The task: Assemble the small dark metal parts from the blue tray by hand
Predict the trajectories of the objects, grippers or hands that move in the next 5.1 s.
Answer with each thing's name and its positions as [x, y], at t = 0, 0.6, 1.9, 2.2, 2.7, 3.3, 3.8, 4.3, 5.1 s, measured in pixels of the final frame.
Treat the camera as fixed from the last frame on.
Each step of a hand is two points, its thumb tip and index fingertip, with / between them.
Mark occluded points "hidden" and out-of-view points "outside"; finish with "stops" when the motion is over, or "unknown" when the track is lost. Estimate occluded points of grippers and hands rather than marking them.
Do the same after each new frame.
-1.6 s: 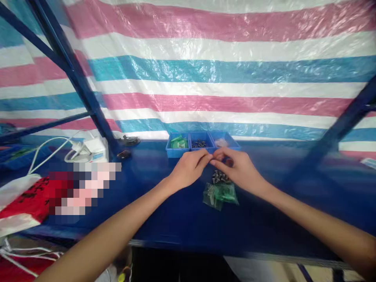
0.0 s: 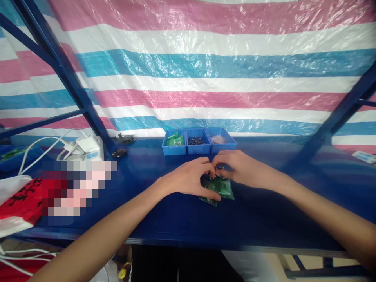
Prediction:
small green plastic bag: [222, 187] [218, 173] [211, 161] [212, 159] [206, 152] [208, 154] [204, 153] [203, 154] [177, 139]
left hand: [220, 202]/[213, 180] [213, 174]/[211, 176] [204, 164]/[210, 153] [204, 160]/[208, 155] [204, 154]/[195, 161] [206, 161]/[209, 148] [202, 154]/[205, 140] [203, 152]/[203, 141] [173, 141]/[174, 138]
right hand: [217, 170]/[216, 174] [215, 167]/[212, 172] [211, 155]/[216, 159] [211, 152]/[214, 160] [211, 156]/[216, 160] [210, 153]/[222, 162] [210, 154]/[212, 150] [208, 156]/[212, 158] [179, 132]/[177, 132]

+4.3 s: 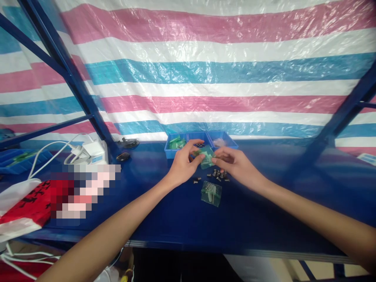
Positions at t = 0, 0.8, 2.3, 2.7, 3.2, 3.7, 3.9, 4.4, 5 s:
small green plastic bag: [206, 157] [179, 142] stops
small dark metal part: hidden hidden [209, 172] [212, 164] [213, 165] [211, 161] stops
left hand: [205, 154]/[205, 144] [175, 143]/[177, 140] [206, 173]/[209, 174] [210, 168]/[212, 167] [211, 169]/[211, 159] [210, 164]/[210, 163] [209, 163]/[211, 163] [213, 167]/[208, 170] [210, 165]/[212, 160]
right hand: [211, 159]/[215, 160] [181, 135]/[179, 135] [212, 171]/[210, 172] [214, 165]/[213, 172] [216, 164]/[214, 166] [212, 164]/[211, 167] [211, 164]/[211, 169] [215, 160]/[212, 163] [213, 163]/[214, 167]

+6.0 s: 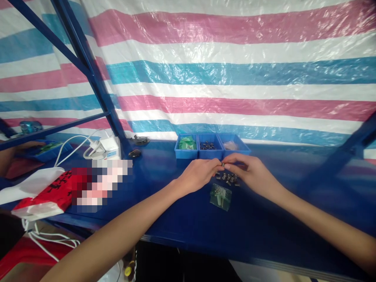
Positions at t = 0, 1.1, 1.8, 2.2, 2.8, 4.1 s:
left hand: [221, 168]/[219, 172] [222, 180]/[221, 172] [217, 171]/[216, 171] [220, 170]/[221, 164] [223, 172]/[224, 161] [225, 171]/[223, 172]
right hand: [224, 163]/[222, 165] [230, 160]/[228, 162] [225, 170]/[222, 174] [227, 169]/[223, 172] stops

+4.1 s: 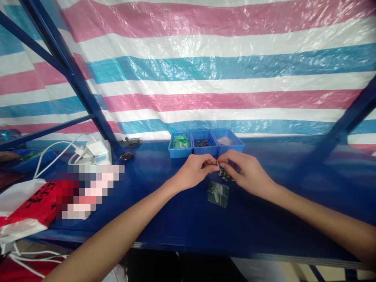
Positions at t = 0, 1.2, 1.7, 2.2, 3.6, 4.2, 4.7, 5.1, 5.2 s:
small dark metal part: [218, 164] hidden [203, 176] [203, 176] hidden hidden [218, 161] hidden hidden
left hand: [221, 168]/[218, 169] [203, 160]/[207, 160] [202, 160]/[206, 160] [203, 164]/[203, 162] [215, 167]/[220, 164] [214, 162]/[221, 160] [214, 161]/[217, 160] [223, 184]/[223, 183] [220, 178]/[220, 180]

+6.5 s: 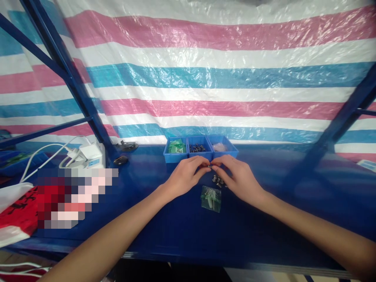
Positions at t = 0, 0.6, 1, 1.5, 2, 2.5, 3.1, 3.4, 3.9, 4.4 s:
small dark metal part: [210, 165] [211, 165] [210, 164] [204, 142] hidden hidden hidden hidden hidden hidden
left hand: [210, 168]/[210, 167] [210, 168]/[213, 166] [210, 166]/[212, 167] [200, 162]/[203, 160] [201, 167]/[206, 166] [204, 171]/[207, 172] [212, 177]/[207, 175] [211, 173]/[206, 175] [209, 169]/[208, 170] [208, 168]/[208, 167]
right hand: [214, 167]/[210, 167] [213, 166]/[212, 172] [215, 166]/[210, 166] [208, 141]/[206, 142] [216, 177]/[212, 179] [214, 175]/[211, 180] [212, 169]/[210, 170] [212, 169]/[209, 169] [211, 168]/[211, 171] [213, 166]/[209, 166]

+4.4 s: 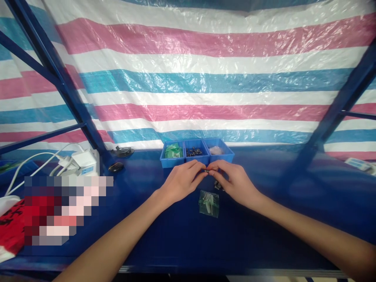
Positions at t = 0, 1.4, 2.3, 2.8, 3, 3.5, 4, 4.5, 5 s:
small dark metal part: [206, 170] [209, 170] [209, 164] [207, 157] [201, 151] hidden hidden hidden hidden
left hand: [206, 174]/[206, 171] [206, 172]/[210, 169] [206, 170]/[212, 162] [200, 166]/[204, 158] [197, 166]/[200, 163] [200, 173]/[202, 173] [201, 175]/[202, 175] stops
right hand: [211, 171]/[207, 171] [209, 169]/[210, 176] [208, 165]/[207, 171] [206, 158]/[209, 160] [202, 150]/[201, 149] [220, 175]/[216, 177] [218, 176]/[217, 181] [214, 183]/[212, 186] [209, 181]/[212, 188]

